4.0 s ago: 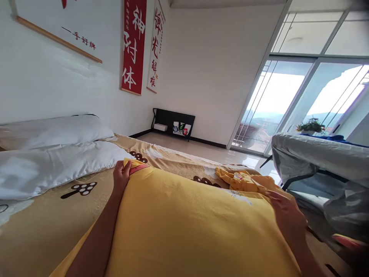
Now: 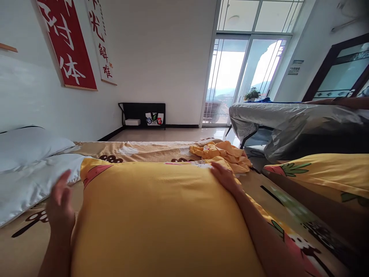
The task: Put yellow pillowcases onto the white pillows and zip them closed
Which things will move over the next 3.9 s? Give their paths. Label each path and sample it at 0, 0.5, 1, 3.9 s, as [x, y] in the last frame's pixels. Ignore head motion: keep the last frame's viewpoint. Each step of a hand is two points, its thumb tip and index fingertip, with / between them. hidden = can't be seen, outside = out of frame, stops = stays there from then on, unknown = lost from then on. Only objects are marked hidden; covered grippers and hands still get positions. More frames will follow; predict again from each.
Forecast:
pillow in yellow pillowcase: [164, 219] [166, 226] [176, 229] [324, 127]
right hand: [217, 166]/[215, 162] [244, 215]/[238, 198] [237, 232]/[232, 205] unknown

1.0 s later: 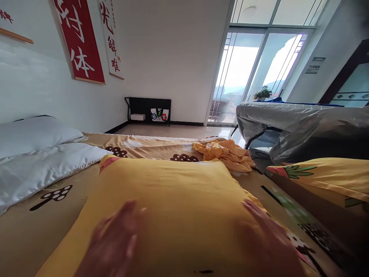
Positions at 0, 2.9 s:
pillow in yellow pillowcase: [173, 215] [315, 118]
left hand: [144, 233]/[156, 208] [180, 241]/[189, 215]

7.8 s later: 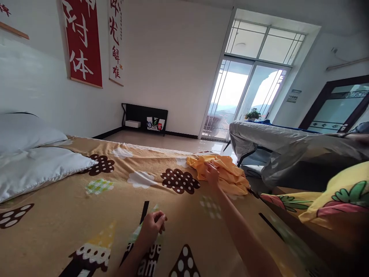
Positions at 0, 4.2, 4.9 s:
yellow rabbit-print pillowcase: [218, 173] [171, 223] [174, 262]
left hand: [168, 215]/[166, 222] outside outside
right hand: [202, 164]/[202, 162] [258, 172]/[251, 165] [215, 254]/[204, 249]

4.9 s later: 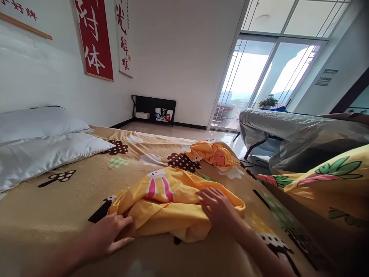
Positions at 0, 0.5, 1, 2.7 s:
yellow rabbit-print pillowcase: [173, 204] [175, 201] [171, 205] [141, 157]
left hand: [130, 236]/[127, 233] [132, 227]/[140, 230] [126, 231]/[126, 228] unknown
right hand: [203, 201]/[195, 200] [174, 216]/[165, 205] [193, 179]/[189, 179] [237, 141]/[248, 145]

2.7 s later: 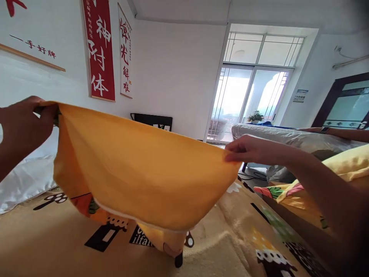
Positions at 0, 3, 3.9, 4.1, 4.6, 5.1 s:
yellow rabbit-print pillowcase: [144, 173] [163, 148] [154, 196] [149, 194] [149, 195] [155, 197]
right hand: [222, 158]/[231, 160] [251, 131]/[270, 107] [202, 180]/[196, 170] [193, 204]/[182, 194] [180, 185]/[179, 185] [190, 183]/[197, 186]

